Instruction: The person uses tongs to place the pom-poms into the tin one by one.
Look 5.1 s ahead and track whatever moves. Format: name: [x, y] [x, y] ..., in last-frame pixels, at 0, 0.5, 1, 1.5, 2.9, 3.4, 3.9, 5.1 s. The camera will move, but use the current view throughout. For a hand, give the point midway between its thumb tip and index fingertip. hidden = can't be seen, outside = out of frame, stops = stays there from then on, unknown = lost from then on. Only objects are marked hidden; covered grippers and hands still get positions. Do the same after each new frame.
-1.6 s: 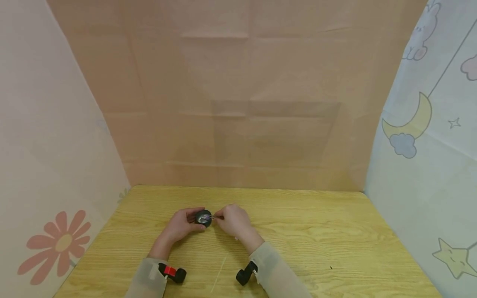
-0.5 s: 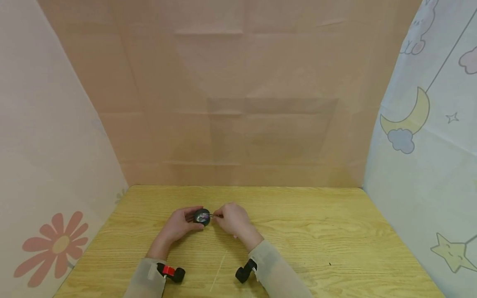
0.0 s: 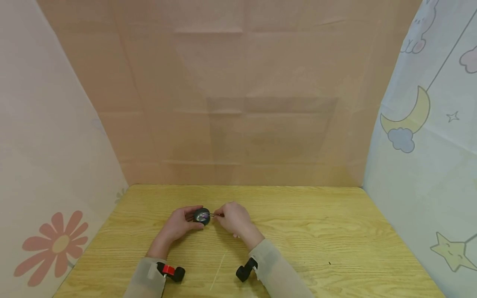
small metal tongs: [215, 214] [224, 205] [235, 200] [243, 203] [242, 206] [242, 206] [240, 205] [213, 215]
right hand: [215, 219] [225, 210] [236, 205] [246, 208] [245, 211] [246, 211] [243, 210] [214, 219]

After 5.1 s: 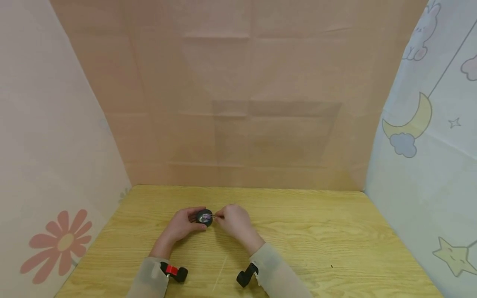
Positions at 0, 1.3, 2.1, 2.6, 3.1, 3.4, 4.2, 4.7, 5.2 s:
small metal tongs: [215, 216] [216, 218] [232, 215] [246, 220] [256, 228] [257, 229] [256, 231] [257, 230] [256, 226]
right hand: [217, 220] [217, 222] [233, 220] [246, 225] [257, 233] [258, 233] [259, 236] [259, 235] [258, 231]

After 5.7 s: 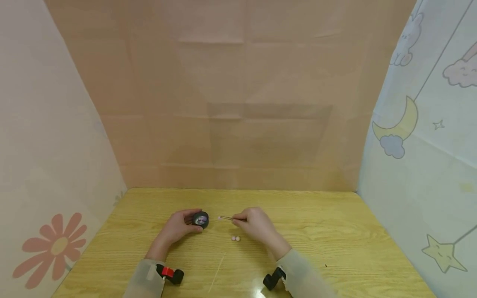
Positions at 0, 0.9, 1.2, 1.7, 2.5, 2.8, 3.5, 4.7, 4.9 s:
small metal tongs: [233, 219] [216, 219] [216, 219] [217, 220] [222, 220] [232, 221] [251, 230] [251, 236] [251, 236]
pink pom-pom: [220, 218] [204, 219] [205, 219] [204, 220] hidden hidden hidden hidden hidden
right hand: [235, 224] [218, 224] [218, 224] [219, 225] [224, 224] [234, 227] [251, 235] [254, 242] [254, 242]

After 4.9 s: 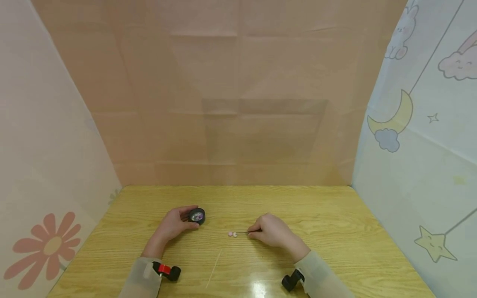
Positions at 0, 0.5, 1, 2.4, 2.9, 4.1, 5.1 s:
small metal tongs: [248, 232] [248, 231] [251, 226] [242, 220] [226, 219] [208, 217] [209, 217]
pale pink pom-pom: [235, 234] [235, 235] [237, 229] [228, 219] [212, 219] [199, 217] [199, 216]
right hand: [251, 237] [251, 237] [254, 231] [244, 225] [227, 224] [209, 222] [210, 222]

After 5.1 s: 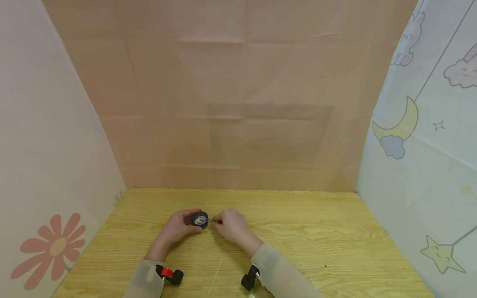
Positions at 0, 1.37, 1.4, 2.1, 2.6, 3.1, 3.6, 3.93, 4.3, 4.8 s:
small metal tongs: [212, 220] [236, 220] [237, 220] [247, 233] [247, 235] [247, 235] [247, 235] [246, 234] [247, 233] [248, 231]
right hand: [213, 225] [237, 225] [238, 225] [250, 238] [249, 240] [249, 241] [249, 240] [249, 240] [249, 238] [251, 236]

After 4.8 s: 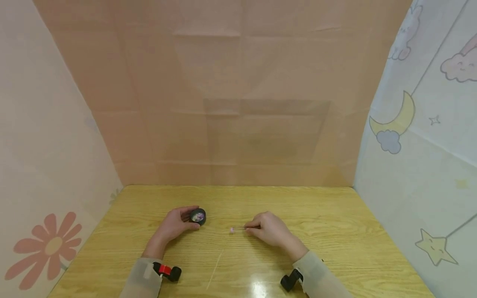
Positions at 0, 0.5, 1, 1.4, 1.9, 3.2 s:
small metal tongs: [246, 228] [245, 228] [237, 226] [222, 217] [212, 217] [277, 208]
pink pom-pom: [232, 230] [231, 230] [223, 227] [208, 217] [200, 216] hidden
right hand: [249, 232] [248, 232] [238, 230] [223, 221] [214, 221] [280, 212]

